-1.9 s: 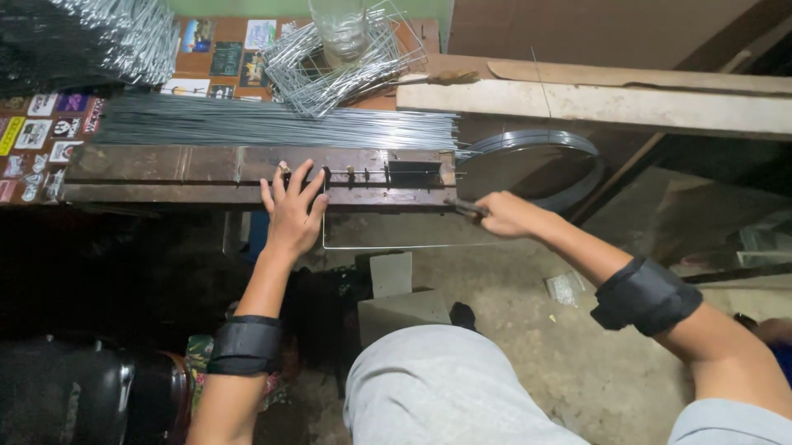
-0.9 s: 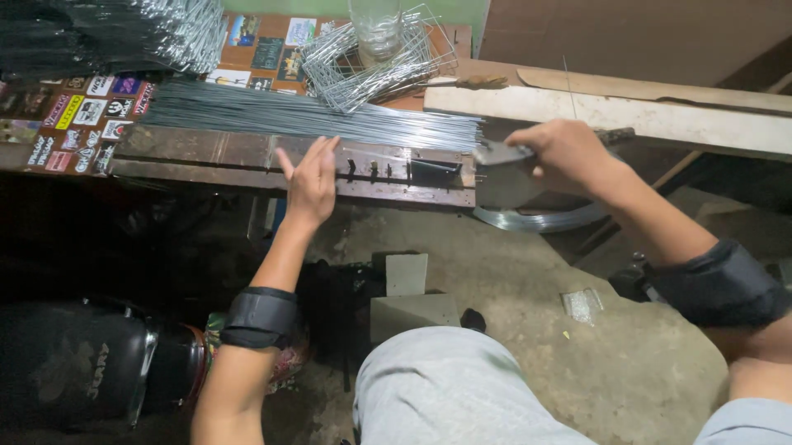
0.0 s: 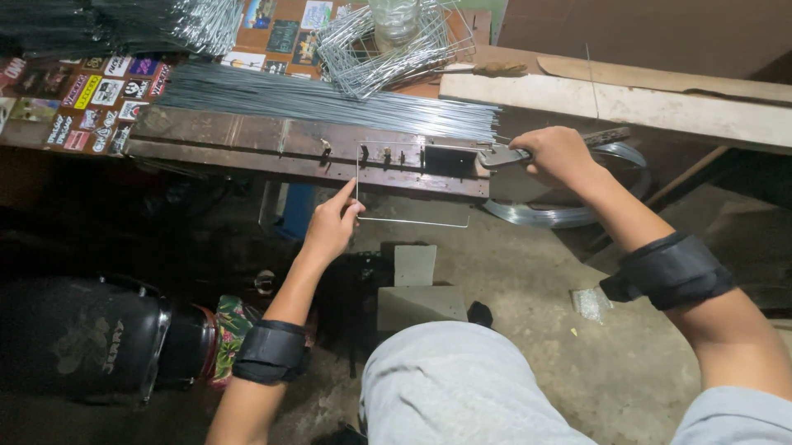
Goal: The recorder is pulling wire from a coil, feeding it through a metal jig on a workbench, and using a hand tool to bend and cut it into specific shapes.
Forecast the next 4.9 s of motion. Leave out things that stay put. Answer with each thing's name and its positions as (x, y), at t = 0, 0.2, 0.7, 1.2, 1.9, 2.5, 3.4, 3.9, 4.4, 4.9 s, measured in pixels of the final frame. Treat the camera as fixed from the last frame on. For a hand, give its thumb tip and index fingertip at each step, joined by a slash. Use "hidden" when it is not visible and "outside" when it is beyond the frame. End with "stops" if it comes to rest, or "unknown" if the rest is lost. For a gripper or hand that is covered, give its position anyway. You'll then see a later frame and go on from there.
metal hand bending tool: (551, 148) (553, 154) (545, 164) (546, 162) (554, 168) (580, 125) (525, 101) (504, 102) (498, 101) (496, 103)
wire bent into a rectangular frame: (390, 221) (391, 220) (391, 223) (400, 224) (407, 231) (413, 234) stops
left hand: (355, 206)/(354, 179) (354, 204)/(352, 175) (354, 207)/(354, 179) (368, 183)/(363, 156) (379, 185)/(370, 161) (375, 189)/(368, 157) (380, 199)/(367, 161) stops
right hand: (530, 168)/(512, 148) (533, 167)/(515, 147) (528, 177)/(511, 158) (517, 170)/(521, 161) (532, 179)/(517, 163) (541, 169)/(546, 152) (513, 135)/(516, 134) (505, 135)/(505, 135) stops

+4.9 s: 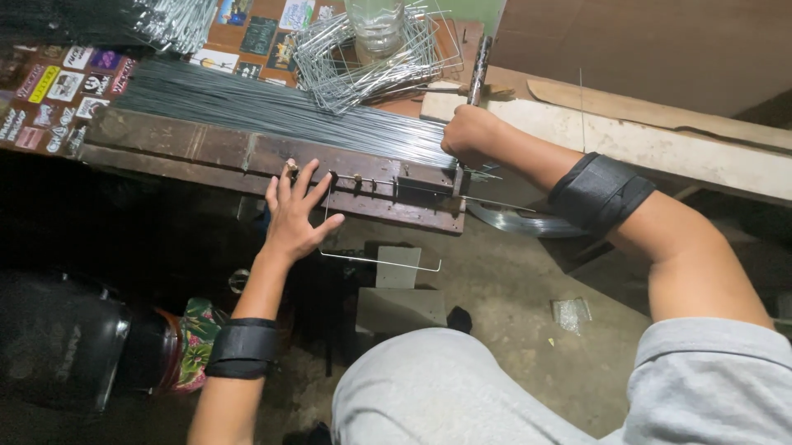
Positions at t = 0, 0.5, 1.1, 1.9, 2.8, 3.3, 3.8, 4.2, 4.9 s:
metal hand bending tool: (471, 119) (491, 117) (522, 153) (525, 216) (523, 220) (466, 252) (442, 213) (452, 201) (454, 209)
wire bent into a rectangular frame: (377, 262) (379, 261) (377, 262) (374, 258) (375, 258) (380, 257) (370, 255) (374, 286) (376, 295)
left hand: (343, 221)/(329, 177) (343, 220)/(328, 178) (343, 219)/(328, 178) (339, 216)/(324, 174) (336, 216)/(323, 175) (340, 207)/(324, 172) (332, 205)/(342, 188) (362, 249)/(363, 221) (350, 236)/(353, 214)
right hand: (473, 153)/(475, 154) (481, 154)/(484, 152) (494, 185)/(498, 171) (490, 214)/(497, 211) (490, 218)/(503, 215) (440, 236)/(440, 242) (419, 221)/(436, 223) (418, 200)/(428, 195) (432, 208)/(453, 189)

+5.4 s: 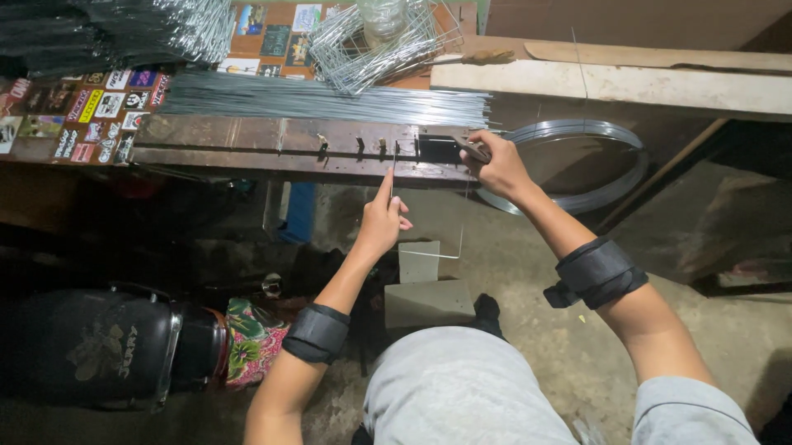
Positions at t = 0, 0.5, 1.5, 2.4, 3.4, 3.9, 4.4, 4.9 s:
metal hand bending tool: (480, 153) (483, 137) (478, 141) (480, 156) (483, 138) (543, 85) (507, 78) (488, 77)
wire bent into a rectangular frame: (428, 255) (424, 250) (424, 254) (413, 253) (413, 250) (413, 256) stops
left hand: (398, 200)/(392, 168) (394, 189)/(388, 163) (400, 169)/(394, 146) (403, 166)/(388, 139) (394, 164)/(388, 141) (395, 172)/(387, 145) stops
right hand: (462, 154)/(468, 143) (469, 139)/(476, 144) (469, 144)/(474, 146) (462, 165)/(470, 155) (476, 151)/(481, 141) (515, 127)/(518, 121) (494, 122)/(497, 116) (484, 119)/(484, 117)

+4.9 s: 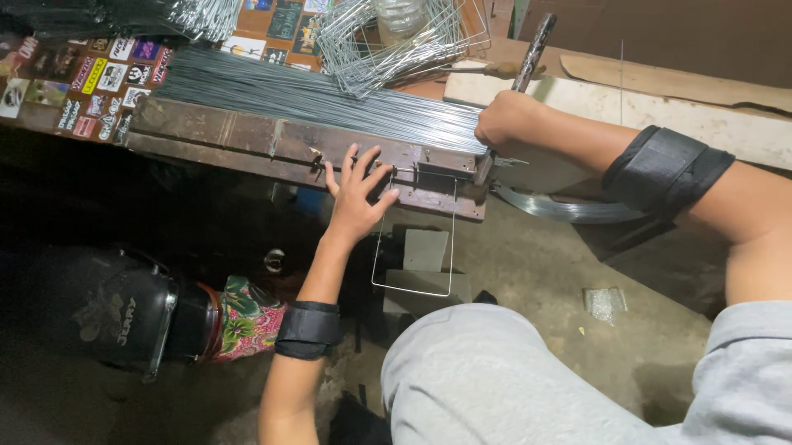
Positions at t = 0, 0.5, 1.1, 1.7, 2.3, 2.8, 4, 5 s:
metal hand bending tool: (515, 96) (498, 92) (501, 89) (542, 123) (558, 180) (552, 212) (482, 252) (537, 178)
wire bent into a rectangular frame: (411, 290) (410, 289) (411, 289) (409, 289) (413, 284) (416, 283) (414, 284) (450, 259)
left hand: (396, 195)/(389, 171) (395, 198)/(390, 171) (396, 198)/(390, 172) (396, 199)/(392, 170) (398, 198)/(393, 166) (401, 197)/(394, 163) (395, 195)/(392, 172) (393, 182)/(406, 152)
right hand: (504, 143)/(504, 141) (495, 140)/(495, 138) (495, 141)/(497, 139) (511, 156)/(516, 150) (519, 186)/(530, 182) (514, 201)/(526, 196) (453, 231)/(449, 231) (504, 202)/(485, 195)

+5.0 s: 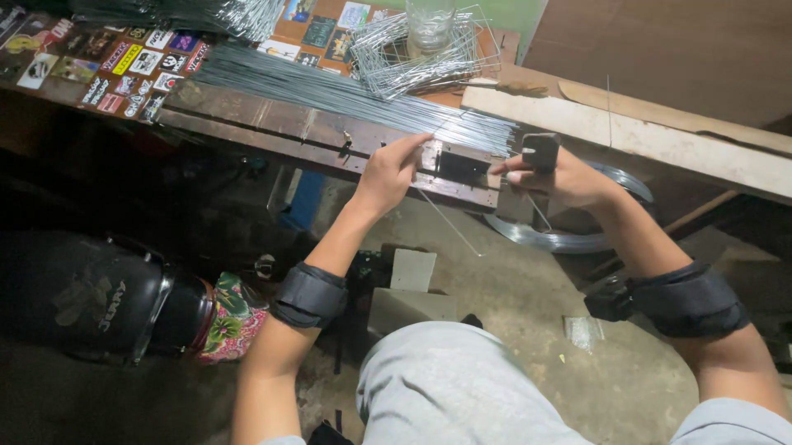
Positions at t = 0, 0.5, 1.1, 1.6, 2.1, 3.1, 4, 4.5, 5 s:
metal hand bending tool: (540, 161) (526, 142) (534, 138) (531, 142) (578, 134) (524, 144) (538, 138) (602, 183) (643, 212)
wire bent into a rectangular frame: (458, 232) (468, 227) (461, 210) (457, 209) (461, 152) (473, 48) (449, 52) hidden hidden
straight length of wire: hidden hidden hidden hidden hidden hidden (444, 127) (470, 137) (517, 178)
left hand: (413, 159)/(428, 134) (425, 155)/(437, 142) (397, 141)/(408, 130) (401, 148)/(414, 136) (388, 110)/(396, 97) (403, 62)/(399, 60) (387, 156)/(376, 131) (397, 132)/(376, 94) (394, 163)/(405, 145)
right hand: (511, 179)/(494, 176) (509, 159)/(501, 153) (514, 151)/(504, 145) (510, 153)/(498, 144) (561, 103)/(547, 105) (516, 158)/(509, 146) (538, 145)/(524, 128) (599, 188)/(586, 173) (646, 218)/(629, 201)

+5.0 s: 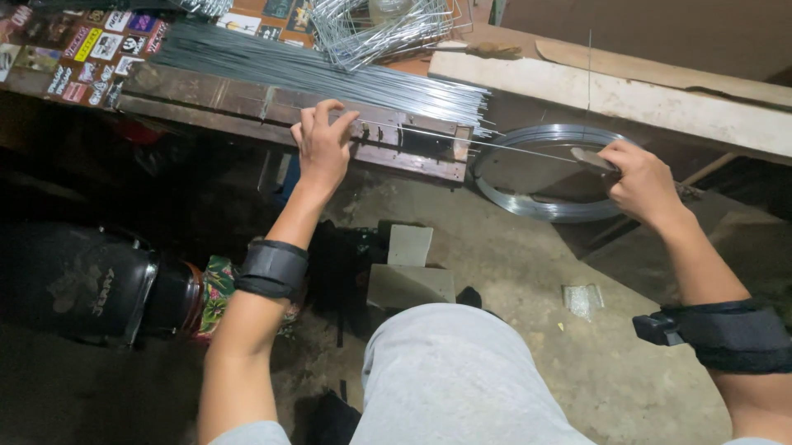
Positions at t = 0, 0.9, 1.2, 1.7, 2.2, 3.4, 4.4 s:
metal hand bending tool: (613, 169) (643, 182) (598, 178) (525, 161) stops
straight length of wire: (476, 142) (481, 145) (474, 147) (459, 145) (450, 144) (445, 144) (428, 142)
left hand: (348, 136)/(356, 116) (352, 125)/(360, 116) (350, 125)/(359, 119) (349, 126)/(357, 122) (329, 131)/(337, 114) (298, 134)/(315, 110) (270, 113)/(278, 106)
right hand: (616, 175)/(598, 159) (620, 181)/(605, 164) (577, 180)/(561, 158) (500, 163)/(489, 147) (497, 161)/(487, 149) (500, 160)/(494, 148) (493, 163)/(489, 153)

